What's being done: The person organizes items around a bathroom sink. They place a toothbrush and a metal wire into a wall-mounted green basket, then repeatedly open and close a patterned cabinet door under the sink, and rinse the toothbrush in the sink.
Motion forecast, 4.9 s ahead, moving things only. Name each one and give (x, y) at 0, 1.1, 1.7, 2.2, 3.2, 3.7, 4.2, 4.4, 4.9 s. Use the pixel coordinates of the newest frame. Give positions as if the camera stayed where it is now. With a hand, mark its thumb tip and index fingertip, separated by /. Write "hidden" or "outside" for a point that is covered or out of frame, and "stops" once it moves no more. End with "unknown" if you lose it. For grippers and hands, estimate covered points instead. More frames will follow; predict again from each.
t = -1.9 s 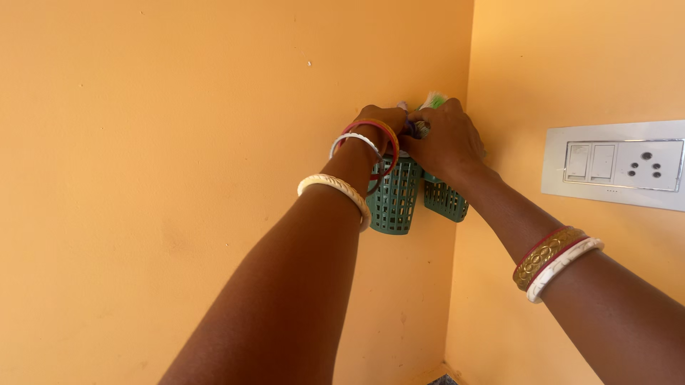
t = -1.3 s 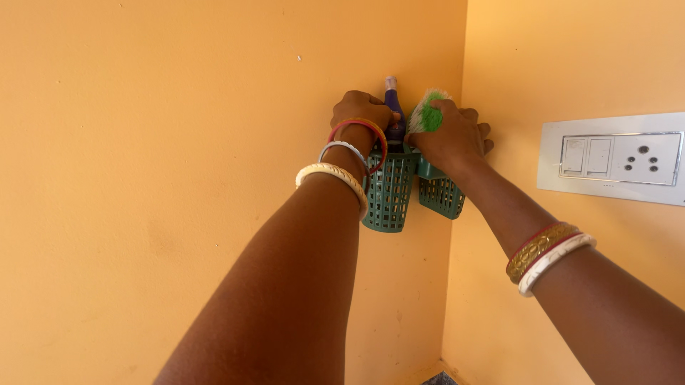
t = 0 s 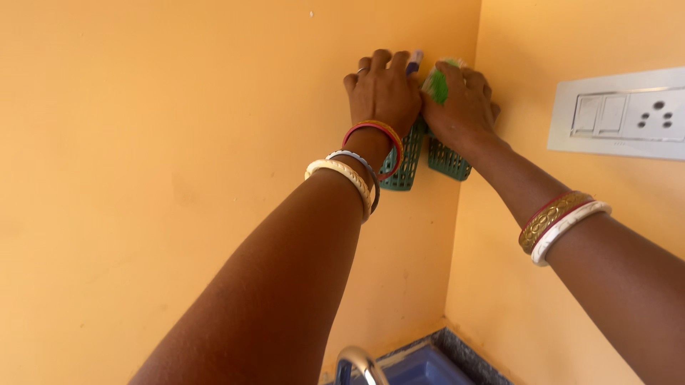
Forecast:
left hand: (412, 76)/(408, 59) (418, 301)/(403, 252) outside outside outside outside outside outside outside
right hand: (419, 96)/(443, 62) (410, 297)/(416, 243) outside outside outside outside outside outside outside

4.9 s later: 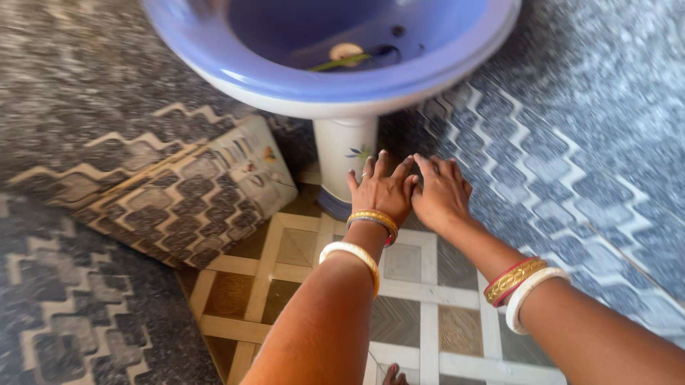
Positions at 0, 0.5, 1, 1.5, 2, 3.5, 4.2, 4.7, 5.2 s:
grey patterned ceramic tile: (626, 294) (626, 294) (626, 294) (546, 238) (526, 235) (479, 246) (445, 224) (315, 210) (246, 191)
left hand: (414, 177)/(410, 155) (525, 201)/(525, 182) (520, 216)/(525, 203) (518, 225)/(522, 204) (503, 223)/(514, 202) (472, 251)/(473, 251) (428, 234)/(440, 225) (317, 211)/(319, 204) (242, 216)/(247, 199)
right hand: (413, 184)/(419, 156) (520, 207)/(532, 185) (521, 223)/(532, 206) (514, 231)/(535, 212) (512, 226)/(519, 212) (499, 261)/(493, 255) (470, 231)/(466, 228) (339, 201)/(338, 202) (274, 185)/(268, 186)

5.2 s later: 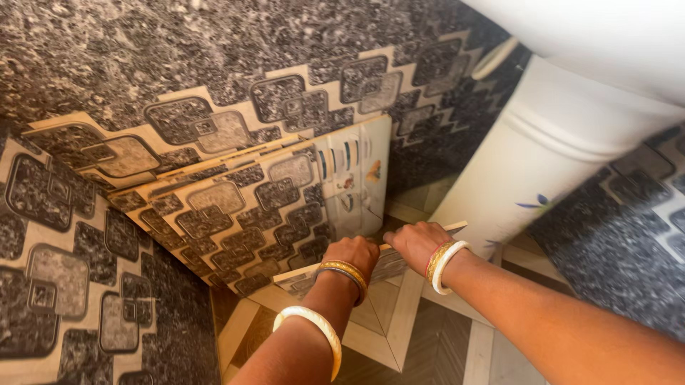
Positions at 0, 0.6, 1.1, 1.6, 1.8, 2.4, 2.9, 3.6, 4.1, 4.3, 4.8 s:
grey patterned ceramic tile: (380, 263) (373, 223) (373, 204) (366, 193) (364, 191) (363, 190) (354, 186) (317, 183) stops
left hand: (352, 291)/(362, 260) (338, 222)/(347, 200) (340, 186)/(346, 169) (331, 156)/(332, 137) (329, 156)/(332, 134) (330, 151)/(329, 135) (344, 154)/(331, 129) (420, 232)/(422, 207) (667, 340)/(676, 303) outside outside
right hand: (408, 244)/(397, 241) (377, 187)/(367, 189) (376, 163)/(362, 160) (363, 155)/(353, 141) (355, 153)/(347, 135) (366, 170)/(349, 127) (358, 162)/(353, 127) (426, 238)/(424, 201) outside/(678, 300) outside outside

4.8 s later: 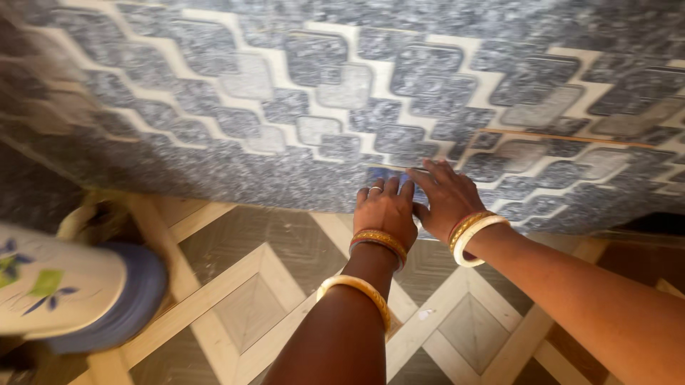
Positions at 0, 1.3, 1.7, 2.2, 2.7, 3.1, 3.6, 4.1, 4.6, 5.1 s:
grey patterned ceramic tile: (562, 182) (534, 227) (539, 235) (494, 265) (375, 269) (257, 312) outside outside outside outside
left hand: (409, 209)/(407, 183) (505, 208)/(501, 194) (499, 226)/(496, 227) (443, 254)/(438, 266) (306, 269)/(317, 258) (191, 333)/(206, 298) outside outside outside outside
right hand: (417, 207)/(412, 170) (517, 220)/(521, 203) (550, 237)/(544, 232) (508, 266)/(478, 250) (392, 256)/(365, 240) (292, 268)/(278, 269) outside/(75, 380) outside outside outside

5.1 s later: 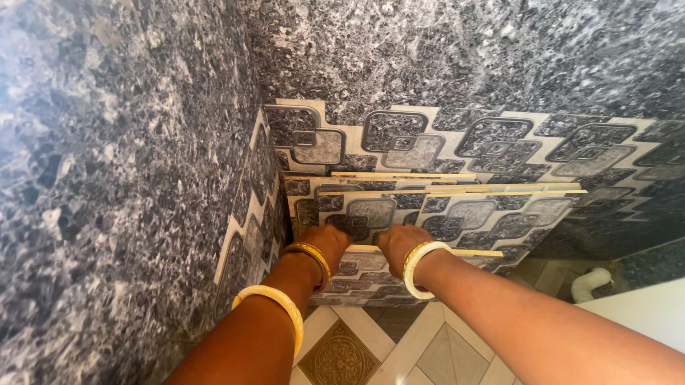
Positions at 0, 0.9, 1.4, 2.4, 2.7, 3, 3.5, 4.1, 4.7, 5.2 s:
grey patterned ceramic tile: (380, 274) (371, 244) (370, 240) (379, 244) (373, 248) stops
left hand: (325, 262)/(342, 249) (341, 222)/(354, 195) (340, 217)/(349, 182) (366, 228)/(370, 188) (433, 257)/(428, 219) (516, 311)/(509, 270) outside outside outside outside
right hand: (401, 262)/(391, 253) (392, 218)/(373, 199) (387, 217)/(372, 195) (412, 256)/(400, 216) (451, 266)/(446, 232) (522, 312)/(521, 278) outside outside outside outside

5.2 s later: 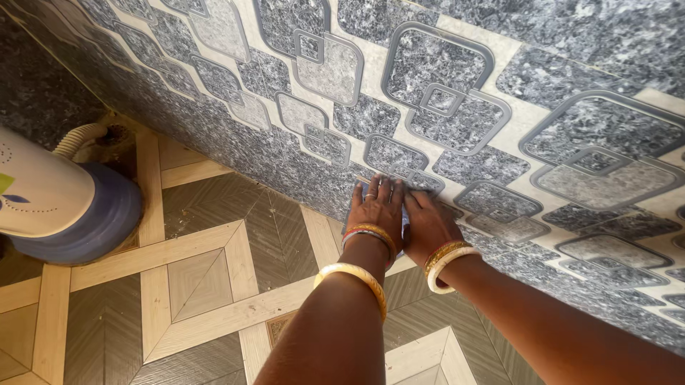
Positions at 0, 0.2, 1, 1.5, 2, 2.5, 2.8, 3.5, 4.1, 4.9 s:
small dark blue tile piece: (402, 212) (404, 211) (431, 212) (422, 227) (424, 250) (297, 329) outside outside outside outside
left hand: (403, 228)/(397, 179) (401, 230)/(398, 182) (418, 236)/(423, 186) (399, 230)/(403, 211) (410, 252)/(412, 215) (290, 314)/(303, 288) (141, 356)/(157, 331) outside outside outside
right hand: (407, 227)/(404, 190) (407, 227)/(401, 191) (443, 234)/(436, 190) (432, 220)/(422, 219) (450, 245)/(432, 234) (349, 289)/(327, 278) (208, 313)/(184, 312) outside outside outside

